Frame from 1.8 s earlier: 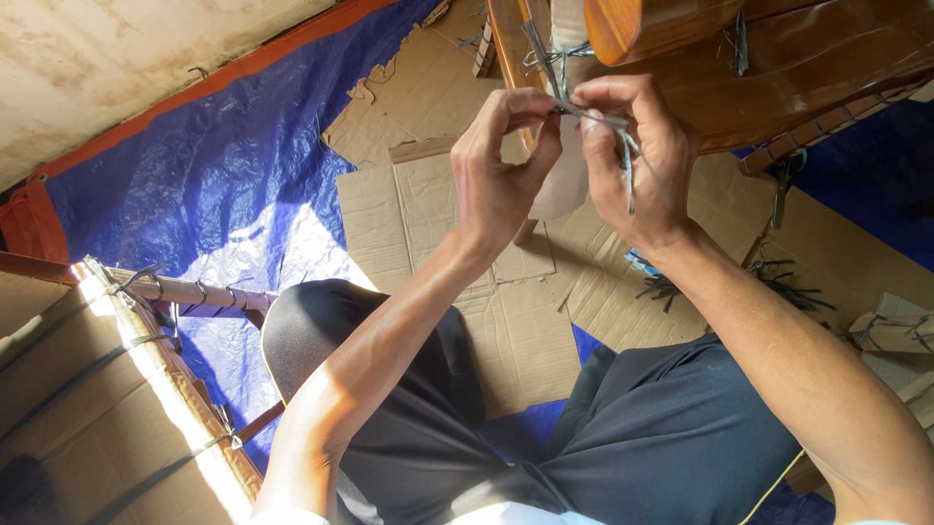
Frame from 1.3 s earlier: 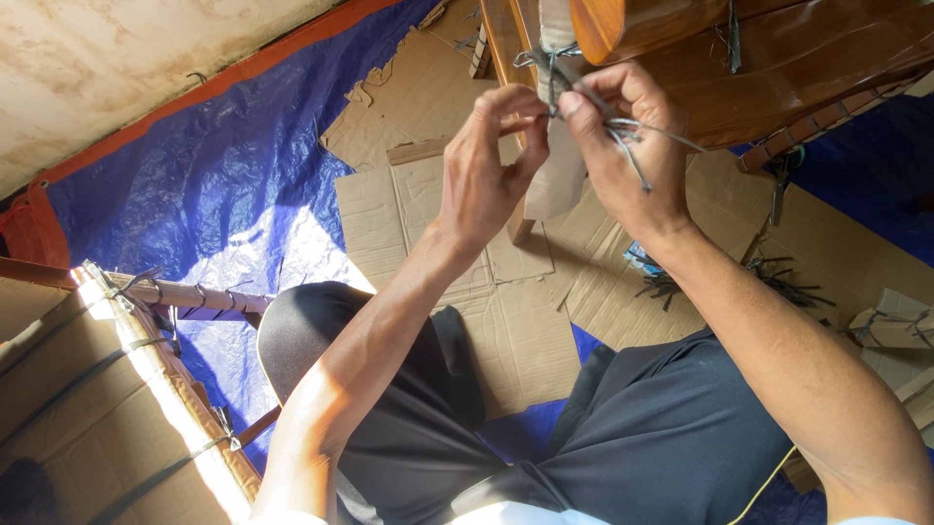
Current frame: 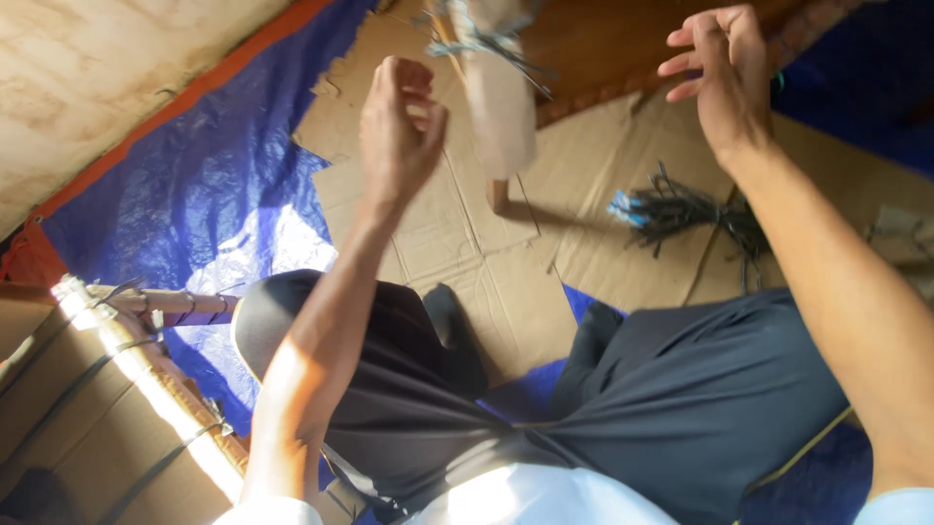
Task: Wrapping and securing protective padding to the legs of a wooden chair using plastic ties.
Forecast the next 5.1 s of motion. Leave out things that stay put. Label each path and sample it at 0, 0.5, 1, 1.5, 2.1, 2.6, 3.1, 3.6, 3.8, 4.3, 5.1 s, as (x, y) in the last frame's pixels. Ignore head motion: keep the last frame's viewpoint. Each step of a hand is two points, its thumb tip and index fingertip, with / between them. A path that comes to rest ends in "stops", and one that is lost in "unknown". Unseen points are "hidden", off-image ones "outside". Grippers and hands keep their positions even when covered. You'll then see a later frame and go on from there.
bundle of grey plastic ties: (708, 214) (724, 212) (692, 214) (661, 182) (649, 173) (656, 165) (701, 171) (693, 180) stops
grey plastic tie: hidden hidden hidden hidden hidden (584, 134) (582, 125) (567, 123) outside (533, 92) (521, 60)
left hand: (426, 104)/(419, 68) (460, 233)/(463, 231) (496, 227)/(500, 223) (547, 164)/(569, 144) (572, 176)/(578, 155) (559, 150)/(556, 144) (528, 128)/(519, 127) (537, 135)/(532, 124) (494, 97)/(469, 89) (475, 83)/(455, 71) (444, 53)/(426, 3)
right hand: (696, 34)/(688, 27) (716, 226)/(733, 206) (691, 218)/(700, 200) (670, 187)/(661, 175) (649, 183)/(643, 166) (660, 173)/(657, 162) (700, 175)/(713, 149) (581, 147)/(573, 161) (634, 56)/(618, 77) (515, 46)/(513, 47) (498, 49)/(493, 52)

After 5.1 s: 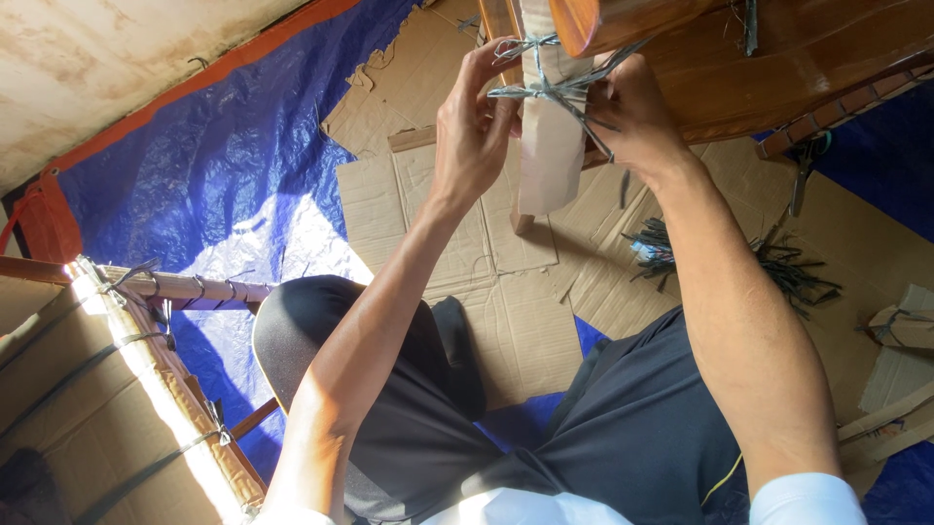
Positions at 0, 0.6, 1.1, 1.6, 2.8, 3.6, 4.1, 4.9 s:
grey plastic tie: (591, 109) (487, 75) (531, 147) (549, 158) (543, 144) (559, 162) (538, 143) (538, 144)
left hand: (514, 91)/(506, 40) (491, 86)/(497, 67) (527, 153)/(528, 142) (532, 167)/(542, 145) (531, 167)/(526, 158) (565, 194)/(577, 169) (514, 150)/(536, 116) (531, 132)/(534, 170)
right hand: (569, 95)/(564, 97) (585, 101)/(589, 103) (599, 173)/(584, 159) (563, 166)/(566, 153) (563, 136)/(564, 123) (557, 156)/(538, 132) (540, 154)/(538, 144) (550, 154)/(542, 141)

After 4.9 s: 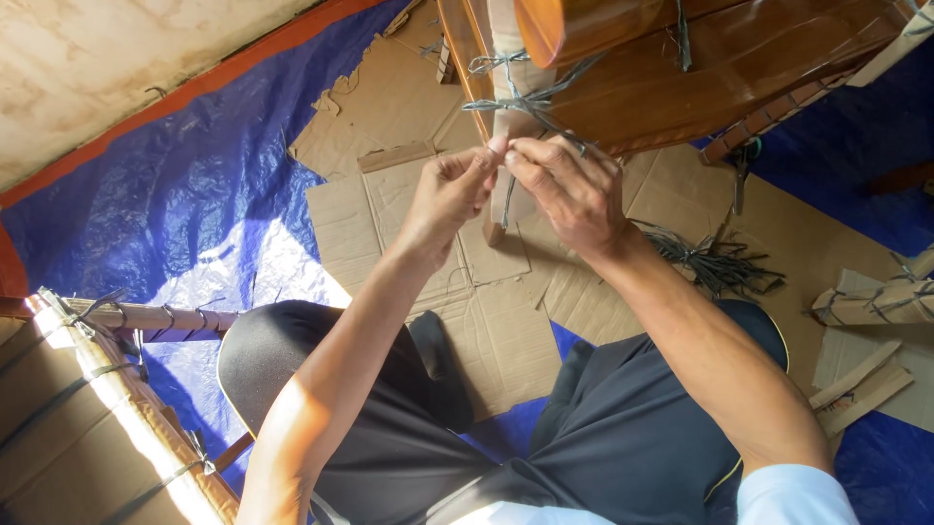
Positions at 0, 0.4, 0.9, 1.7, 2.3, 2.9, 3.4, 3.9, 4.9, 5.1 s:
grey plastic tie: (505, 155) (499, 143) (516, 135) (514, 138) (500, 143) (506, 147) (505, 142) (505, 141) (509, 128) (509, 128)
left hand: (498, 143)/(502, 180) (479, 139)/(486, 146) (459, 105)/(469, 107) (463, 115)/(474, 118) (461, 135)/(472, 136) (505, 178)/(501, 161) (494, 146)/(495, 127) (500, 147)/(503, 125) (490, 125)/(497, 126) (481, 117)/(489, 118)
right hand: (516, 163)/(508, 151) (514, 167)/(515, 153) (551, 159)/(558, 156) (530, 151)/(533, 136) (514, 154)/(516, 148) (512, 139)/(520, 125) (509, 153)/(505, 135) (509, 156)/(509, 145) (510, 141)/(531, 138) (519, 141)/(540, 136)

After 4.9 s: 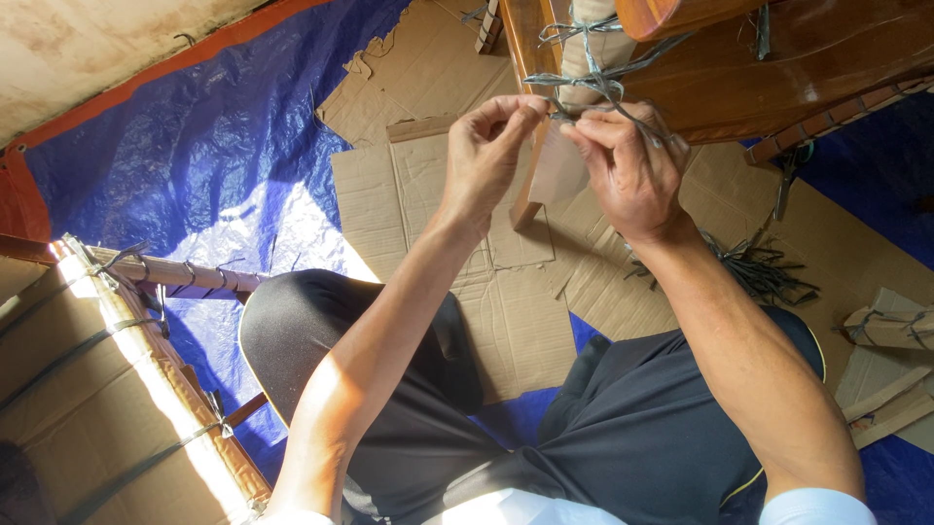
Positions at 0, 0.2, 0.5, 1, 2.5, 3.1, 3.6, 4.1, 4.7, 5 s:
bundle of grey plastic ties: (736, 261) (736, 261) (736, 261) (736, 261) (750, 218) (737, 208) (733, 209) (731, 209) (733, 210) (735, 215)
grey plastic tie: (563, 114) (563, 113) (566, 115) (593, 82) stops
left hand: (540, 108)/(546, 110) (532, 99)/(538, 102) (528, 94)/(532, 97) (519, 110)/(521, 110) (626, 215)/(633, 197) (620, 193)/(623, 178) (619, 197)/(620, 187) (614, 186)/(612, 183) (607, 186)/(602, 184) (597, 181)/(594, 184)
right hand: (562, 128)/(586, 126) (571, 129)/(595, 125) (581, 132)/(601, 131) (661, 139)/(685, 127) (738, 234)/(734, 224) (721, 224)/(716, 210) (716, 219)/(715, 207) (720, 217)/(721, 203) (728, 221)/(732, 206) (731, 223)/(735, 212)

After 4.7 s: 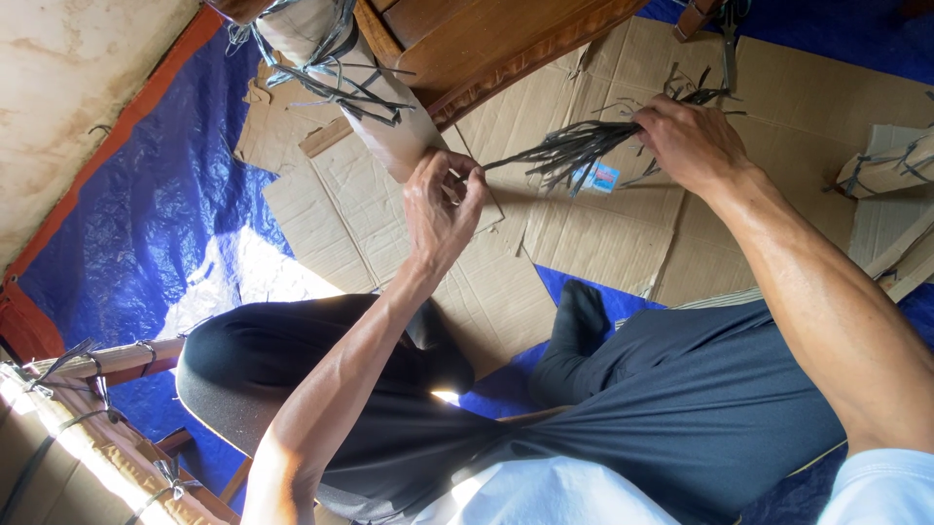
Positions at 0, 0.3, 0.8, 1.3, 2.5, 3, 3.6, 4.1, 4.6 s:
bundle of grey plastic ties: (636, 130) (646, 130) (662, 134) (621, 151) stops
grey plastic tie: (514, 159) (515, 156) (508, 158) (505, 159) (446, 124) (443, 117) (449, 166) (391, 170) (392, 165)
left hand: (476, 172)/(473, 172) (462, 173)/(461, 177) (433, 175)/(435, 183) (434, 170)/(433, 179) (346, 100)/(345, 77) (350, 100)/(363, 101) (353, 190)/(356, 184) (418, 204)/(414, 192) (384, 173)/(377, 151)
right hand: (642, 140)/(641, 121) (649, 139)/(651, 124) (665, 141)/(667, 130) (579, 125)/(586, 114) (437, 101)/(421, 96) (444, 106)/(428, 89) (462, 156)/(440, 152) (410, 168)/(393, 153) (412, 167)/(387, 158)

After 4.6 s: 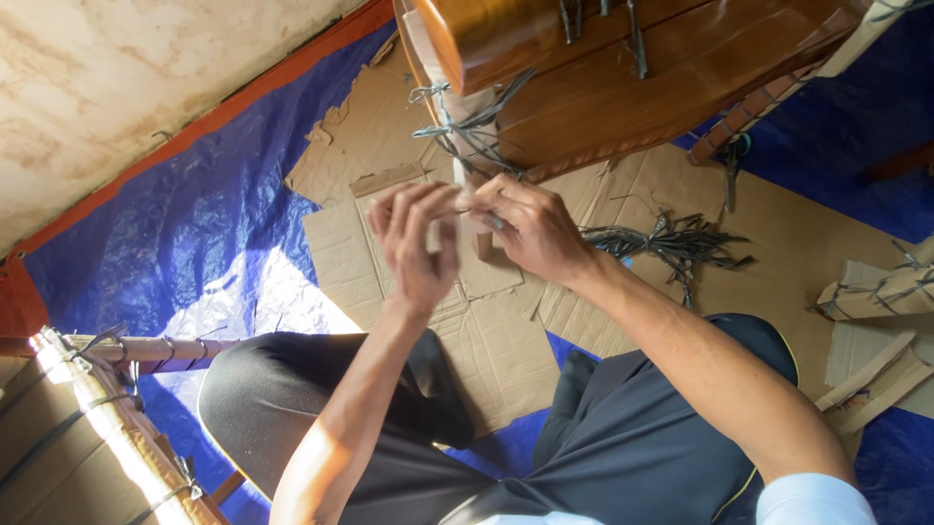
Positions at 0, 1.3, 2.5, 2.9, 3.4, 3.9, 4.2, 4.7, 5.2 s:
grey plastic tie: (470, 209) (468, 179) (471, 185) (470, 195) (475, 207) (478, 205) (478, 200) (488, 190) (493, 182)
left hand: (462, 213)/(465, 195) (439, 180)/(447, 180) (430, 173)/(435, 173) (438, 188)/(441, 188) (473, 220)/(467, 212) (453, 200)/(451, 190) (467, 202)/(468, 178) (483, 200)/(478, 187) (481, 186)/(483, 187)
right hand: (483, 214)/(467, 202) (492, 202)/(498, 191) (491, 205)/(491, 177) (493, 209)/(483, 191) (481, 204)/(476, 187) (483, 211)/(479, 197) (484, 212)/(481, 197) (488, 198)/(493, 191) (490, 194)/(496, 194)

